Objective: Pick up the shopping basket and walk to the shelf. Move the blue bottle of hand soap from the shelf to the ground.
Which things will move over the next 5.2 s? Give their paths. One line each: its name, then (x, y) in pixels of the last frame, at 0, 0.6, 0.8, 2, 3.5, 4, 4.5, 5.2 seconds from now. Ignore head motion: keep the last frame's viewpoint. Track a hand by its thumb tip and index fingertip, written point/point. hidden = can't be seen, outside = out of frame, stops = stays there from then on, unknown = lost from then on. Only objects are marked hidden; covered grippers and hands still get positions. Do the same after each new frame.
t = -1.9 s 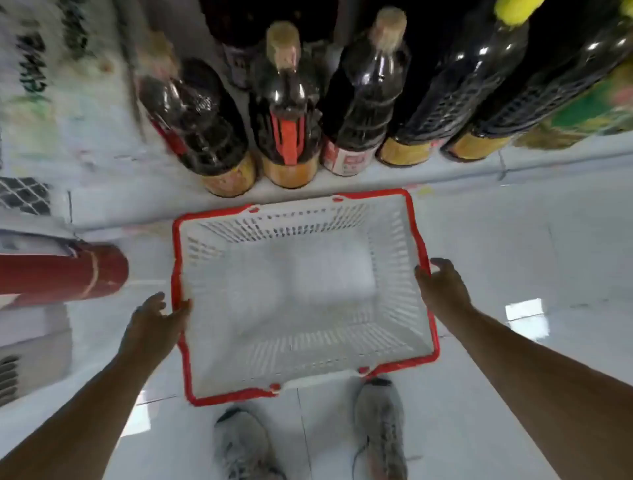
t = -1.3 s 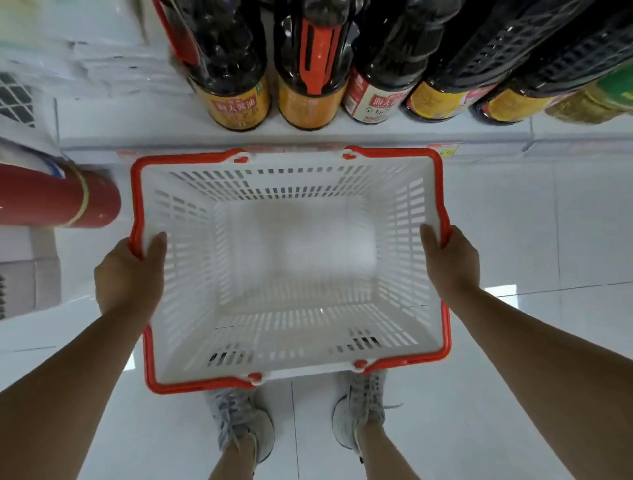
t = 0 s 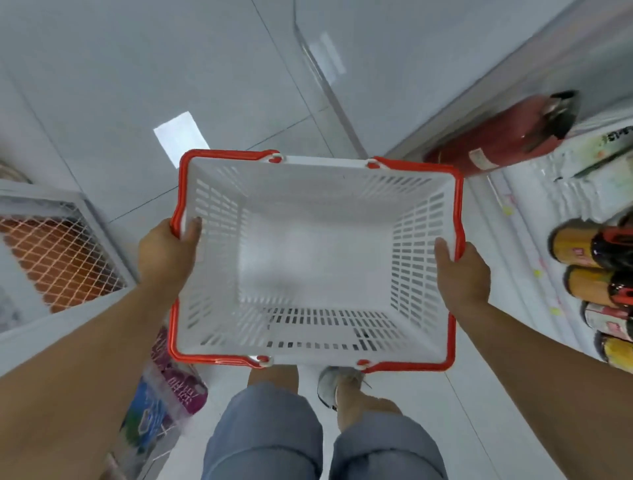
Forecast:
white shopping basket with red handles: (316, 262) (160, 84) outside outside outside outside outside outside
left hand: (195, 216)/(188, 243) outside outside outside outside outside outside outside
right hand: (440, 236)/(441, 253) outside/(270, 12) outside outside outside outside outside outside

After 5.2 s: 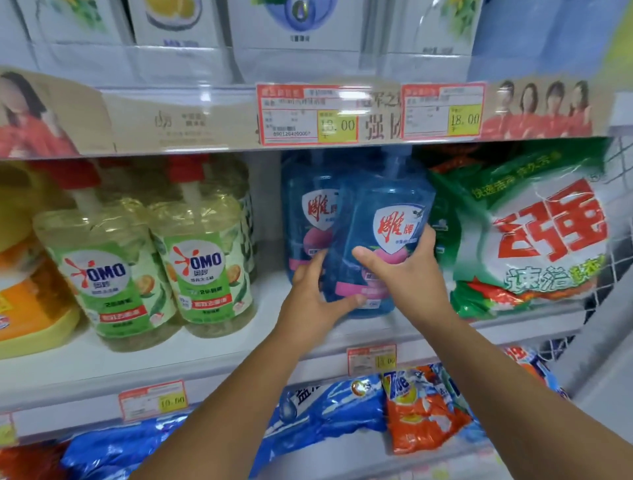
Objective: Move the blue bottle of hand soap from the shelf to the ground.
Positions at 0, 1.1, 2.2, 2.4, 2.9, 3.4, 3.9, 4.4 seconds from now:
blue pump soap bottle: (381, 238) (179, 419) (97, 453) outside outside outside outside outside
left hand: (365, 296)/(326, 246) outside/(208, 415) outside/(75, 440) outside outside/(75, 427) outside/(128, 456) outside outside
right hand: (354, 252)/(401, 221) (215, 425)/(246, 341) (74, 444)/(189, 294) outside/(158, 356) outside/(177, 327) outside/(170, 427) outside outside

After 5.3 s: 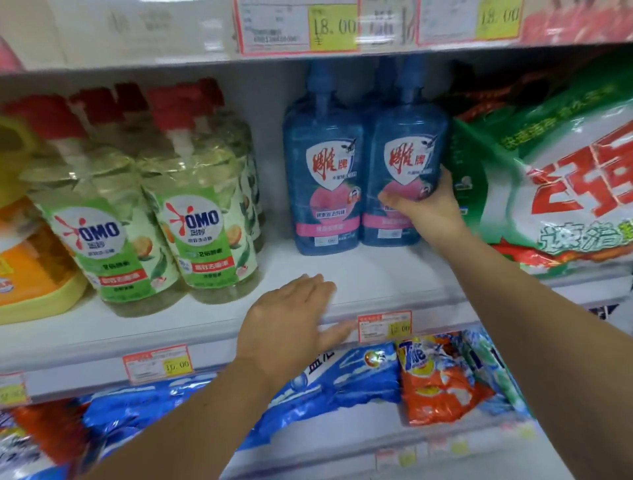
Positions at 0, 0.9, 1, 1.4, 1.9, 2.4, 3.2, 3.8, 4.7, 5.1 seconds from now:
blue pump soap bottle: (403, 168) (363, 214) (293, 265) (191, 460) outside outside outside outside outside outside
left hand: (347, 319)/(326, 294) (319, 333)/(286, 249) (300, 388)/(275, 279) outside/(229, 402) outside/(180, 424) outside/(117, 358) outside/(188, 420) outside/(183, 416) outside outside
right hand: (378, 196)/(424, 165) (369, 213)/(381, 204) (331, 259)/(336, 238) (239, 407)/(323, 308) outside/(249, 284) outside/(183, 308) outside/(172, 356) outside/(190, 347) outside outside

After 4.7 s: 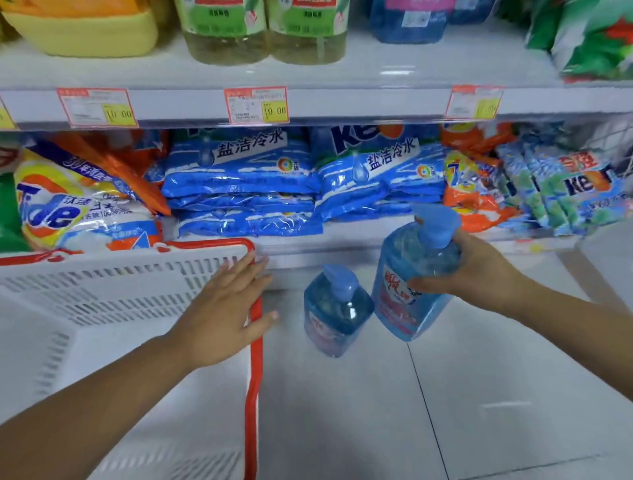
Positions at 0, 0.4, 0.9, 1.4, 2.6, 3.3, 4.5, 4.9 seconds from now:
blue pump soap bottle: (415, 275) (398, 300) (409, 297) stops
blue pump soap bottle: (410, 20) (410, 20) (410, 20) outside (415, 11) outside outside outside
left hand: (277, 312)/(274, 271) (277, 311)/(275, 276) (416, 111)/(414, 70) (405, 86)/(379, 79) (417, 125)/(383, 58) (362, 163)/(339, 19) (387, 138)/outside (340, 187)/(334, 90)
right hand: (408, 285)/(413, 238) (393, 319)/(394, 273) (513, 71)/(508, 67) outside (409, 66)/(415, 13) outside outside outside

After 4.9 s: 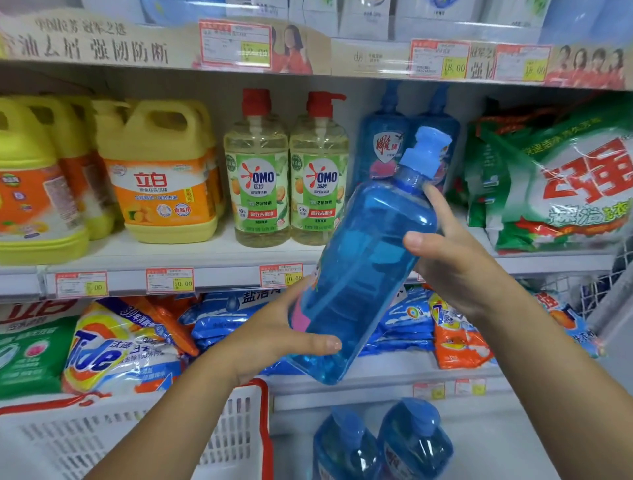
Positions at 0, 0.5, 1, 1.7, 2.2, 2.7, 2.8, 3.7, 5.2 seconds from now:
blue pump soap bottle: (364, 269) (363, 259) (377, 284) (516, 392) (474, 436) (475, 427) stops
blue pump soap bottle: (435, 134) (435, 134) (435, 134) (435, 134) (435, 134) (435, 134) (435, 134) (452, 146) (376, 226)
left hand: (345, 354)/(337, 280) (338, 338)/(305, 240) (358, 364)/(340, 286) (446, 443)/(444, 392) (445, 445)/(439, 394) (446, 317)/(445, 278) (432, 256)/(426, 225) (404, 257)/(384, 250) (364, 311)/(330, 252)
right hand: (394, 256)/(403, 190) (405, 240)/(401, 189) (405, 260)/(402, 228) (509, 398)/(510, 349) (466, 456)/(477, 405) (523, 275)/(525, 255) (500, 232)/(505, 209) (420, 178)/(452, 156) (373, 207)/(417, 175)

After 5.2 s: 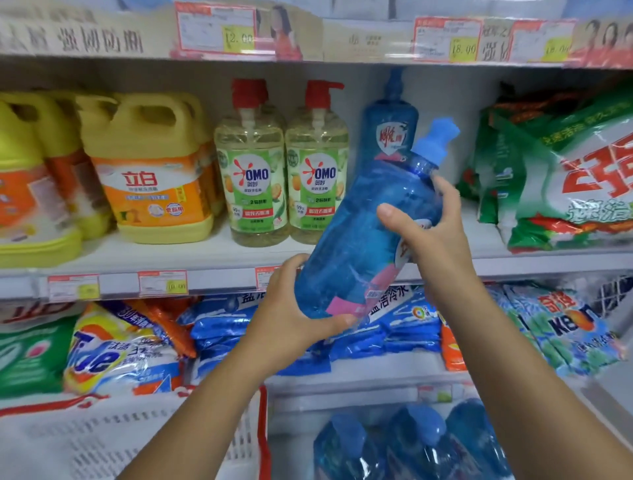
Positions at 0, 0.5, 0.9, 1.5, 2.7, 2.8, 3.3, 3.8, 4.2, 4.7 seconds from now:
blue pump soap bottle: (368, 236) (360, 256) (371, 254) (380, 246) (381, 209) (381, 228) (369, 242) (430, 168) (452, 165) (451, 160)
left hand: (362, 321)/(326, 255) (359, 324)/(329, 257) (342, 324)/(330, 259) (366, 334)/(343, 258) (392, 306)/(317, 224) (382, 307)/(333, 237) (364, 310)/(344, 262) (441, 233)/(402, 197) (408, 249)/(391, 221) (408, 247)/(388, 234)
right hand: (370, 209)/(420, 171) (365, 223)/(392, 185) (405, 228)/(391, 200) (394, 236)/(410, 183) (368, 208)/(427, 164) (374, 220)/(423, 170) (362, 257)/(367, 211) (427, 222)/(442, 129) (447, 202)/(462, 142) (439, 189)/(471, 147)

